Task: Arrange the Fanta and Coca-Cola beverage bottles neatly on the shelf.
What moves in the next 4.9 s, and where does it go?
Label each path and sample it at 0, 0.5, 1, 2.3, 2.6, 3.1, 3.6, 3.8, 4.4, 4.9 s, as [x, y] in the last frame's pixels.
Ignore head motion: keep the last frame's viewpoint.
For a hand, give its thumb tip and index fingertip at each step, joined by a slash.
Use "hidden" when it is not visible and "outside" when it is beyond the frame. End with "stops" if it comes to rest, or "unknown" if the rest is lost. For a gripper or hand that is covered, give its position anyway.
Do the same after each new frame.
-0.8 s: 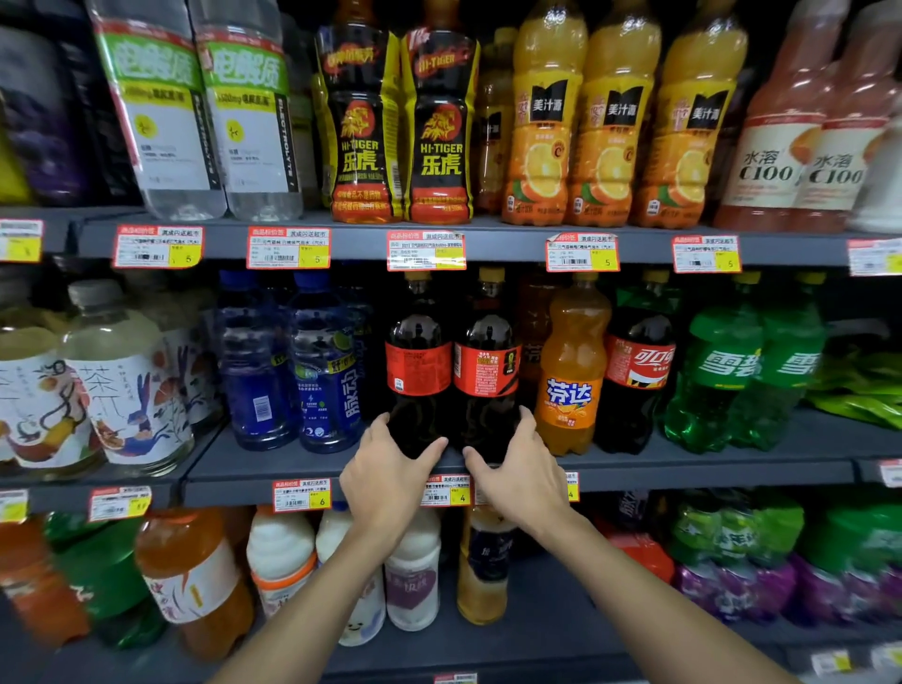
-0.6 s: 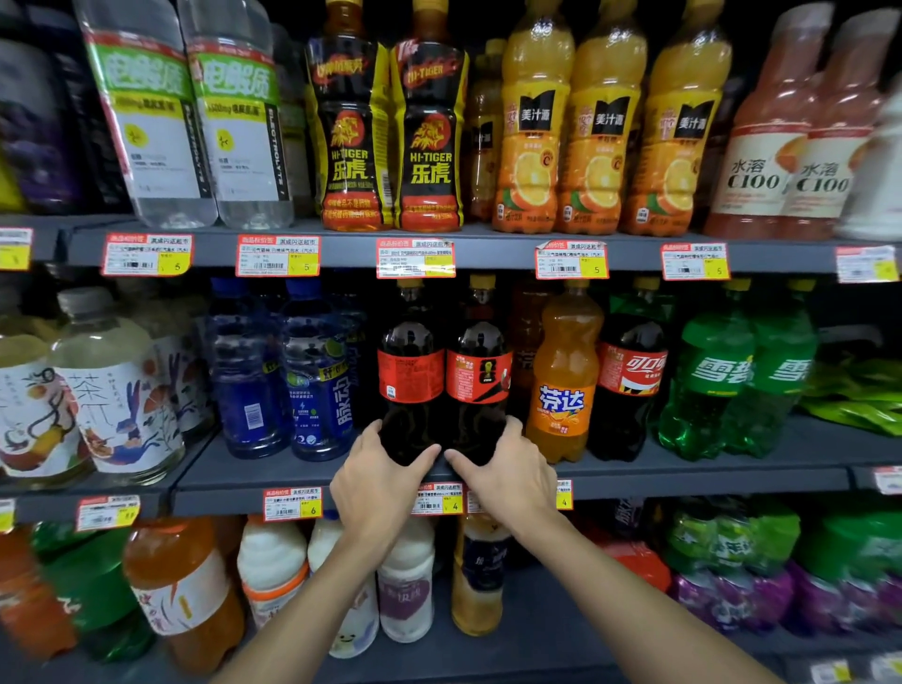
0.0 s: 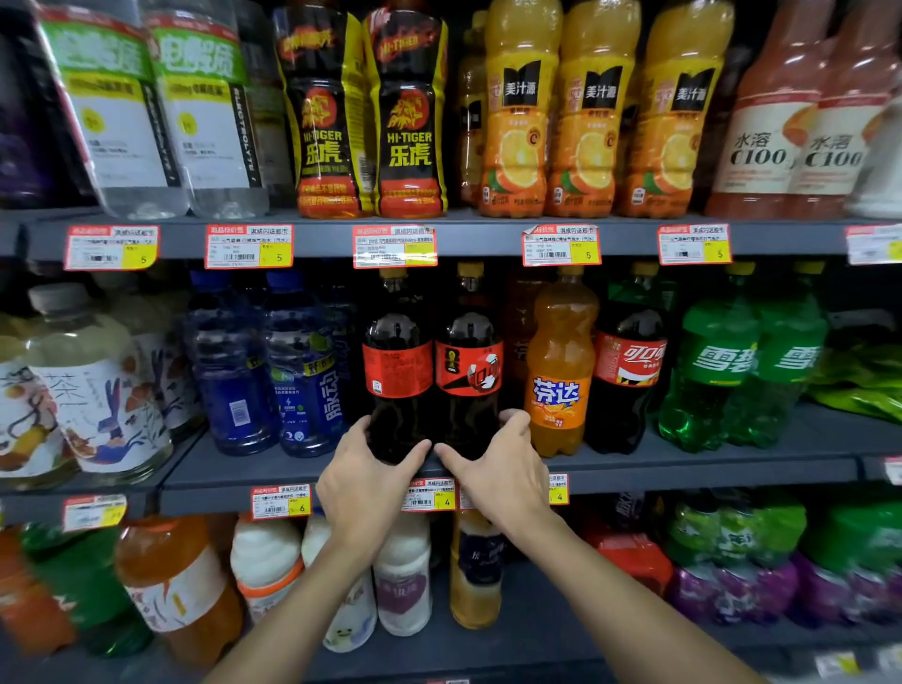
left hand: [422, 434]/[367, 413] [423, 442]/[368, 414] [434, 443]/[364, 424] [415, 458]/[369, 414] [413, 458]/[381, 407] [401, 457]/[374, 407] [402, 457]/[372, 404] [403, 459]/[370, 403] [404, 460]/[372, 404] [304, 428]/[293, 412]
right hand: [440, 442]/[503, 417] [445, 446]/[505, 403] [459, 455]/[498, 408] [464, 455]/[491, 404] [464, 457]/[494, 397] [458, 455]/[486, 403] [461, 453]/[487, 401] [450, 463]/[486, 400] [458, 459]/[496, 401] [326, 443]/[340, 441]

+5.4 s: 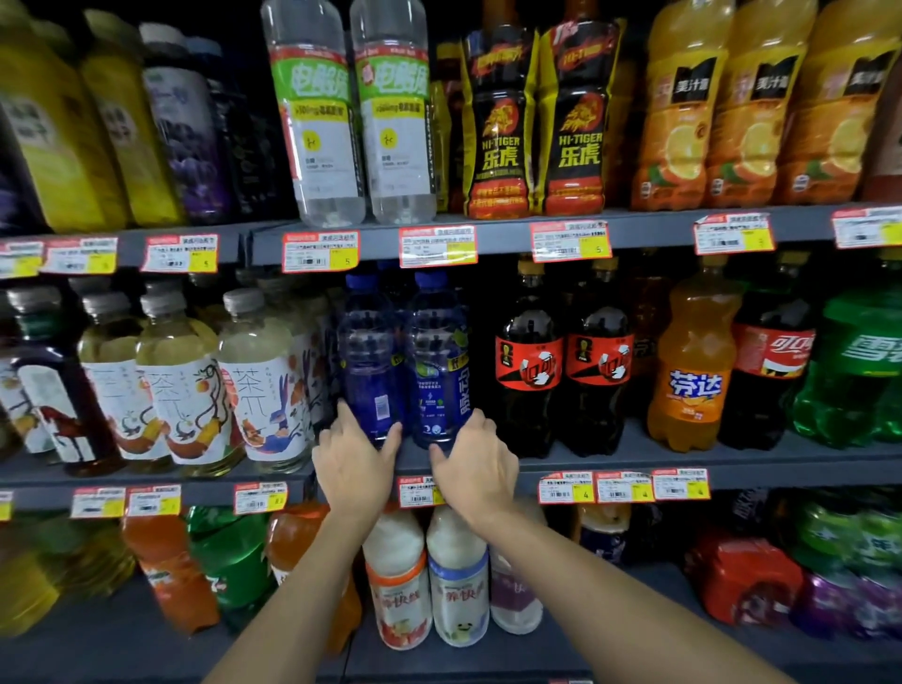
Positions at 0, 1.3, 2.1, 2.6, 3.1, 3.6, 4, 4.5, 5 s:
left hand: [395, 424]/[348, 413] [403, 423]/[351, 415] [406, 416]/[347, 409] [395, 431]/[360, 400] [384, 445]/[351, 408] [400, 462]/[352, 400] [393, 463]/[355, 403] stops
right hand: [435, 440]/[469, 418] [423, 431]/[476, 409] [425, 446]/[475, 431] [431, 454]/[483, 435] [428, 458]/[484, 405] [428, 465]/[476, 397] [429, 459]/[480, 411] stops

